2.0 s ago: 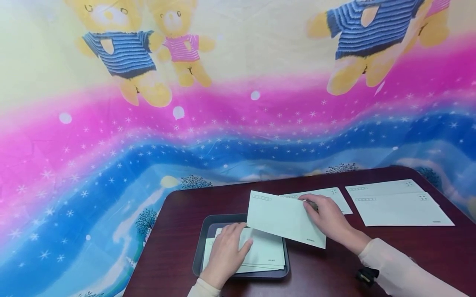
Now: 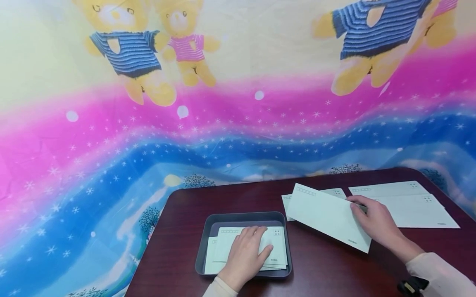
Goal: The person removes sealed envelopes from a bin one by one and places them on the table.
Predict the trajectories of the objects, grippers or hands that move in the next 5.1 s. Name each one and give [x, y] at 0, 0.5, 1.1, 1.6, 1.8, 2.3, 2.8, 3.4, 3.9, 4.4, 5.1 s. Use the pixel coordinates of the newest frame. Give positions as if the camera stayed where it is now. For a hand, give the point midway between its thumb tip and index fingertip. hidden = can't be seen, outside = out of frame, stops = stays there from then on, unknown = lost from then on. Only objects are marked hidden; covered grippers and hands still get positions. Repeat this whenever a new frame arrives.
left hand: [271, 237] [274, 237] [273, 235] [274, 231] [274, 231] [275, 230] [274, 229] [271, 231] [268, 231] [263, 231] [258, 232]
right hand: [352, 201] [354, 207] [350, 207] [344, 205] [341, 204] [336, 203] [334, 201] [319, 204] [306, 212] [297, 219] [282, 232]

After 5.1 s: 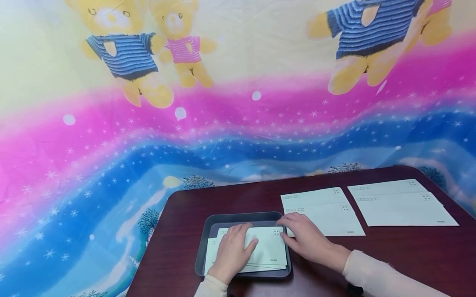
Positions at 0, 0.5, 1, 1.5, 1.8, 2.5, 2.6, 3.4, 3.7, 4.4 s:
left hand: [256, 232] [248, 232] [242, 233] [238, 234] [237, 235] [234, 235] stops
right hand: [280, 232] [272, 239] [267, 246] [265, 245] [265, 245] [262, 240] [263, 238] [264, 229] stops

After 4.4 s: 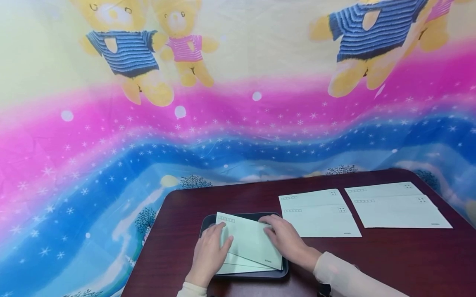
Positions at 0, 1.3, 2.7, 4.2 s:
pale green envelope: [249, 240] [257, 234] [291, 225] [361, 235]
left hand: [231, 231] [234, 230] [256, 234] [278, 239]
right hand: [264, 226] [273, 222] [314, 215] [384, 222]

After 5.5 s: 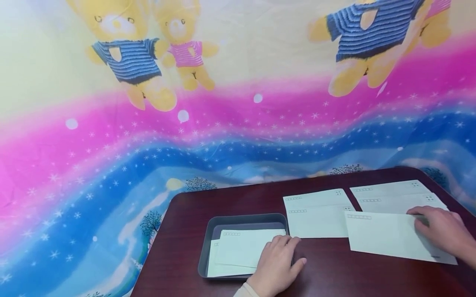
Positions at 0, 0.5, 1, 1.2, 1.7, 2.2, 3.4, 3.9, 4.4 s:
pale green envelope: [396, 236] [403, 231] [410, 227] [413, 227] stops
left hand: [306, 249] [314, 252] [318, 256] [320, 257] [320, 256] [318, 254] [294, 246] [280, 247] [270, 248]
right hand: [417, 219] [423, 215] [430, 212] [432, 210] [433, 210] [418, 206] [359, 214] [339, 226] [323, 233]

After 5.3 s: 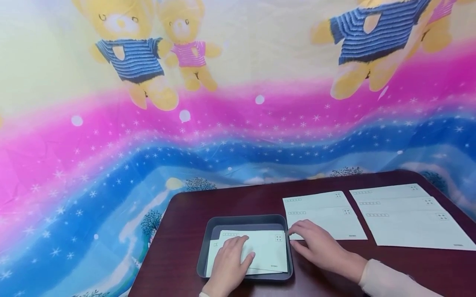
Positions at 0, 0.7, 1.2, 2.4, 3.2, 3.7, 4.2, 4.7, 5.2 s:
pale green envelope: [252, 250] [252, 250] [252, 250] [252, 251] [252, 249] [254, 248] [253, 244] [252, 239] [252, 238]
left hand: [253, 246] [242, 248] [236, 248] [231, 245] [231, 245] [230, 245] [227, 242] [225, 239] [223, 236]
right hand: [292, 240] [277, 250] [270, 254] [262, 251] [260, 244] [263, 235] [261, 229] [260, 225] [261, 223]

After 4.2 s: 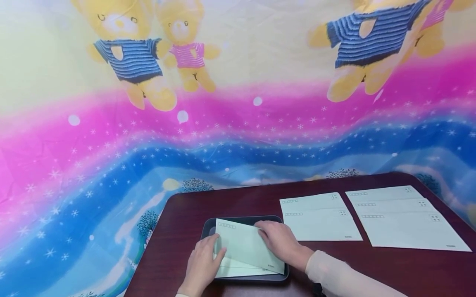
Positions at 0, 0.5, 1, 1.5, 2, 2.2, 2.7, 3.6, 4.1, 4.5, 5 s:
pale green envelope: [250, 245] [249, 240] [249, 239] [253, 236] [260, 234] [263, 235] [268, 235] [278, 236] [283, 236] [290, 236] [298, 238]
left hand: [225, 243] [222, 240] [220, 237] [222, 237] [227, 237] [229, 237] [232, 238] [239, 242] [242, 243] [246, 244] [254, 245]
right hand: [258, 230] [257, 226] [258, 224] [263, 221] [271, 219] [273, 219] [279, 219] [291, 220] [296, 220] [303, 221] [311, 222]

